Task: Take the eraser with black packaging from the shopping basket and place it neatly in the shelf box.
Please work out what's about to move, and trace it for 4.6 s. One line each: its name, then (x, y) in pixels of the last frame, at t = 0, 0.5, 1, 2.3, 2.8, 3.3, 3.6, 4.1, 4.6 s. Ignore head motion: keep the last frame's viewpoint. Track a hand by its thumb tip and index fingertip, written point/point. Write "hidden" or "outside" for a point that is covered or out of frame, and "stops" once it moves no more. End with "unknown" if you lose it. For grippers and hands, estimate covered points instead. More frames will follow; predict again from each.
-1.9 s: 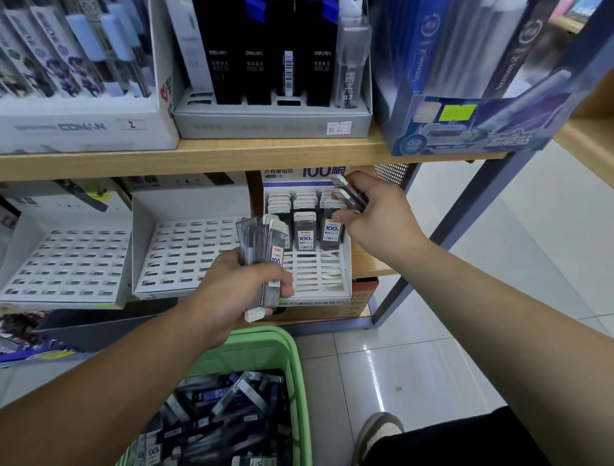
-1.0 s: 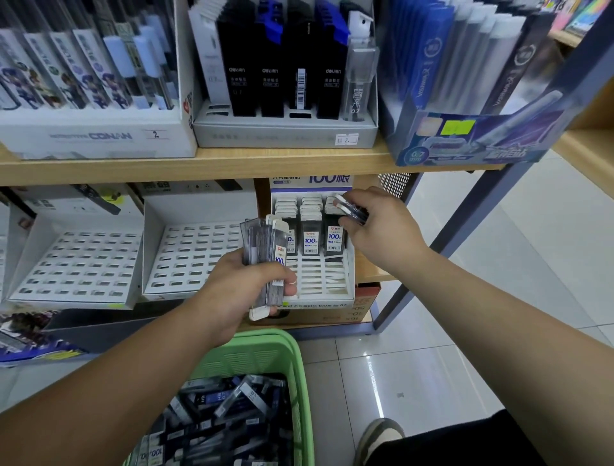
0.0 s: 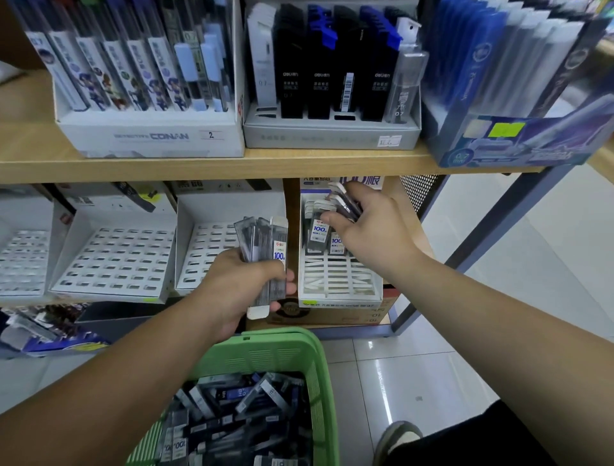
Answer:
bunch of clear and black lead cases: (262, 261) (260, 260) (267, 262) (269, 263) (291, 248) (288, 259) (291, 259) (289, 255) (281, 251)
small bunch of black lead cases with white caps: (345, 202) (332, 209) (333, 212) (331, 214) (367, 217) (368, 207) (363, 211) (365, 209) (357, 215)
black lead case with white cap: (319, 227) (311, 236) (312, 237) (319, 241) stops
black lead case with white cap: (278, 259) (276, 255) (283, 257) (296, 262) (326, 245) (342, 235) (340, 240) (340, 237) (339, 244)
left hand: (284, 277)/(282, 266) (284, 274)/(278, 261) (293, 278)/(285, 262) (301, 282)/(295, 265) (325, 259)/(313, 247) (308, 248)/(307, 263) (305, 261)/(312, 264) (301, 258)/(308, 263) (318, 253)/(306, 256)
right hand: (324, 214)/(334, 208) (313, 222)/(322, 212) (315, 224)/(322, 215) (320, 226)/(326, 206) (339, 226)/(341, 212) (350, 223)/(352, 209) (349, 228)/(349, 212) (349, 223)/(349, 204) (343, 228)/(346, 205)

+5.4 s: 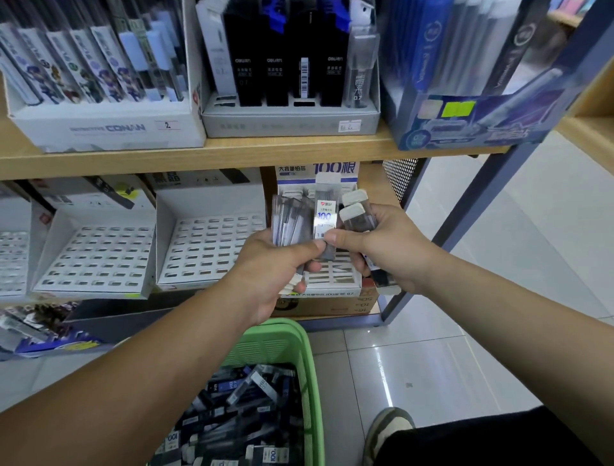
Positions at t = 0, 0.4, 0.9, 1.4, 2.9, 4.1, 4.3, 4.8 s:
bunch of clear and black lead cases: (292, 235) (287, 232) (284, 235) (283, 237) (220, 233) (244, 235) (246, 236) (232, 234)
small bunch of black lead cases with white caps: (363, 229) (387, 189) (367, 204) (359, 213) (308, 234) (310, 211) (305, 213) (309, 203)
black lead case with white cap: (325, 217) (348, 213) (343, 232) (341, 234) hidden hidden hidden hidden
black lead case with white cap: hidden hidden hidden hidden (252, 222) (286, 239) (285, 239) (292, 236)
left hand: (324, 246)/(311, 238) (316, 240)/(302, 238) (310, 246)/(297, 244) (308, 249)/(298, 247) (252, 230)/(242, 227) (262, 245)/(263, 240) (259, 250)/(263, 242) (264, 230)/(264, 234)
right hand: (329, 235)/(333, 229) (361, 202)/(366, 184) (348, 223)/(349, 203) (344, 229)/(345, 212) (268, 233)/(277, 229) (295, 227)/(302, 223) (294, 226)/(297, 217) (290, 215)/(286, 207)

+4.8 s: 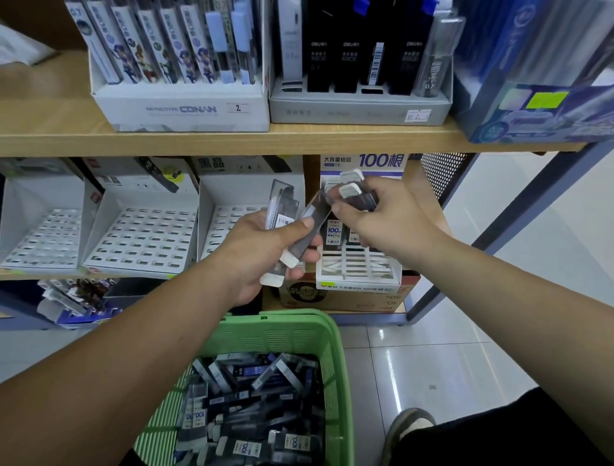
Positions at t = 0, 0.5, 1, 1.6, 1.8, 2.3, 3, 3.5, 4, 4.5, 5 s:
bunch of clear and black lead cases: (279, 221) (307, 207) (336, 209) (315, 212) (311, 212) (320, 194) (353, 233) (349, 232) (345, 231) (337, 220) (337, 225)
small bunch of black lead cases with white caps: (358, 194) (386, 208) (401, 194) (389, 202) (384, 205) (385, 211) (421, 202) (415, 207) (407, 206) (405, 204) (414, 203)
black lead case with white cap: (307, 229) (352, 200) (361, 229) (362, 229) (361, 232) (363, 233) stops
black lead case with white cap: hidden hidden hidden (326, 235) (325, 233) (356, 233) (391, 221) (386, 227) (382, 229) (383, 226) (385, 231)
left hand: (311, 219)/(309, 223) (336, 207)/(333, 211) (354, 231)/(346, 231) (336, 216)/(337, 222) (332, 212)/(330, 225) (351, 228)/(345, 215) (345, 233)/(341, 233) (343, 230)/(340, 229) (339, 230)/(336, 222) (328, 218)/(332, 206) (355, 214)/(327, 206)
right hand: (336, 206)/(334, 197) (354, 229)/(360, 220) (370, 208)/(376, 194) (368, 217)/(376, 208) (365, 220)/(368, 203) (361, 233)/(365, 222) (396, 216)/(401, 194) (390, 225)/(393, 204) (386, 227)/(391, 208) (386, 215)/(389, 187) (388, 215)/(395, 183)

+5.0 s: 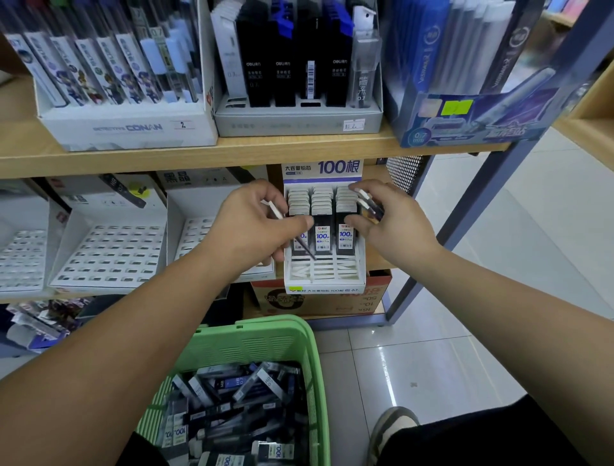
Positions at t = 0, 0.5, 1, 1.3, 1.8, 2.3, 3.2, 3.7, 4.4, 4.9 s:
bunch of clear and black lead cases: (291, 230) (296, 228) (291, 236) (292, 239) (299, 242) (300, 244) hidden hidden hidden hidden
small bunch of black lead cases with white caps: (370, 205) (334, 222) (360, 260) (367, 256) (376, 249) (374, 249) (413, 246) (387, 228) (407, 231) (408, 226)
black lead case with white cap: hidden hidden hidden (342, 248) (340, 243) (329, 230) (322, 239) stops
black lead case with white cap: hidden hidden hidden hidden hidden hidden (361, 226) (354, 235) stops
left hand: (310, 218)/(284, 212) (301, 194)/(283, 215) (285, 220)/(290, 215) (285, 231)/(291, 226) (294, 233)/(303, 213) (314, 208)/(319, 202) (320, 223)/(324, 197) (347, 191)/(338, 217) (337, 217)/(347, 208) (338, 219)/(348, 209)
right hand: (347, 217)/(351, 187) (309, 241)/(317, 232) (339, 250)/(327, 244) (333, 240)/(326, 236) (333, 230)/(334, 230) (349, 241)/(334, 238) (367, 237)/(374, 234) (350, 247)/(362, 241) (418, 204)/(403, 222) (406, 216)/(406, 219)

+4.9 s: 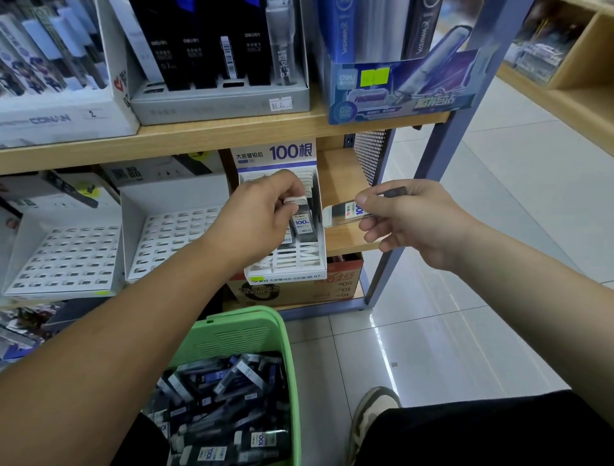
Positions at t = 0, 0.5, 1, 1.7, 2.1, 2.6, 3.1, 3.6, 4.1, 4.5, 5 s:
small bunch of black lead cases with white caps: (360, 208) (348, 206) (332, 211) (253, 230) (254, 231) (253, 231) (260, 230) (260, 235) (258, 231) stops
left hand: (292, 206)/(301, 194) (286, 213)/(292, 202) (281, 194)/(299, 181) (246, 221)/(248, 210) (246, 219)/(248, 206) (246, 219)/(247, 205) (254, 221)/(258, 207) (252, 226)/(256, 211) (258, 235)/(249, 204) (260, 230)/(245, 188) (163, 360)/(169, 343)
right hand: (356, 198)/(359, 201) (354, 212)/(355, 201) (340, 217)/(339, 211) (274, 235)/(276, 232) (282, 225)/(284, 225) (285, 228)/(287, 227) (286, 228)/(290, 226) (288, 227)/(293, 226) (283, 248)/(287, 250) (275, 252)/(284, 248) (192, 412)/(214, 399)

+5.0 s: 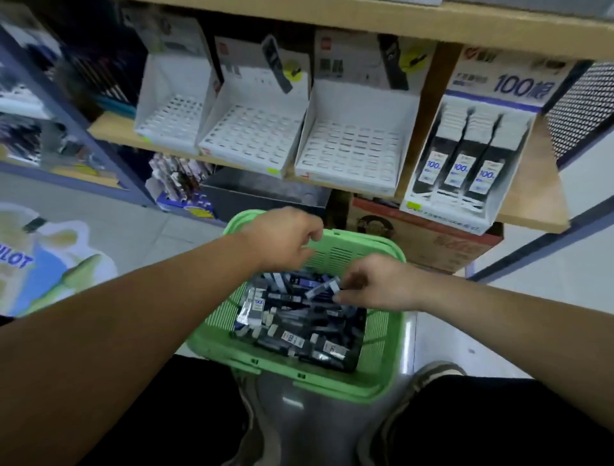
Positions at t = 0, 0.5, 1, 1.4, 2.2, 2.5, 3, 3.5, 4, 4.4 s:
pair of clear and black lead cases: (251, 309) (251, 309) (251, 309) (251, 309) (263, 289) (267, 296) (267, 306) (272, 312) (284, 314) (292, 320)
black lead case with white cap: (333, 349) (322, 340) (319, 344) (327, 317) (317, 309) (322, 313) (305, 325) (305, 331) (325, 310) (331, 311)
black lead case with white cap: (291, 338) (291, 338) (291, 338) (291, 338) (291, 338) (291, 338) (287, 339) (298, 337) (326, 333) (333, 339)
left hand: (310, 248)/(315, 237) (260, 325)/(265, 316) (258, 339)/(262, 329) (245, 337)/(255, 328) (267, 310)/(253, 282) (273, 316)/(262, 306) (260, 326)/(265, 319) (273, 331)/(269, 322) (283, 342)/(281, 320) (290, 336)/(287, 326)
right hand: (329, 297)/(344, 296) (322, 351)/(330, 347) (315, 360)/(314, 345) (323, 325)/(324, 315) (309, 316)/(310, 308) (309, 321)/(314, 316) (293, 343)/(302, 334) (295, 349)/(300, 341) (317, 328)/(319, 322) (322, 335)/(319, 329)

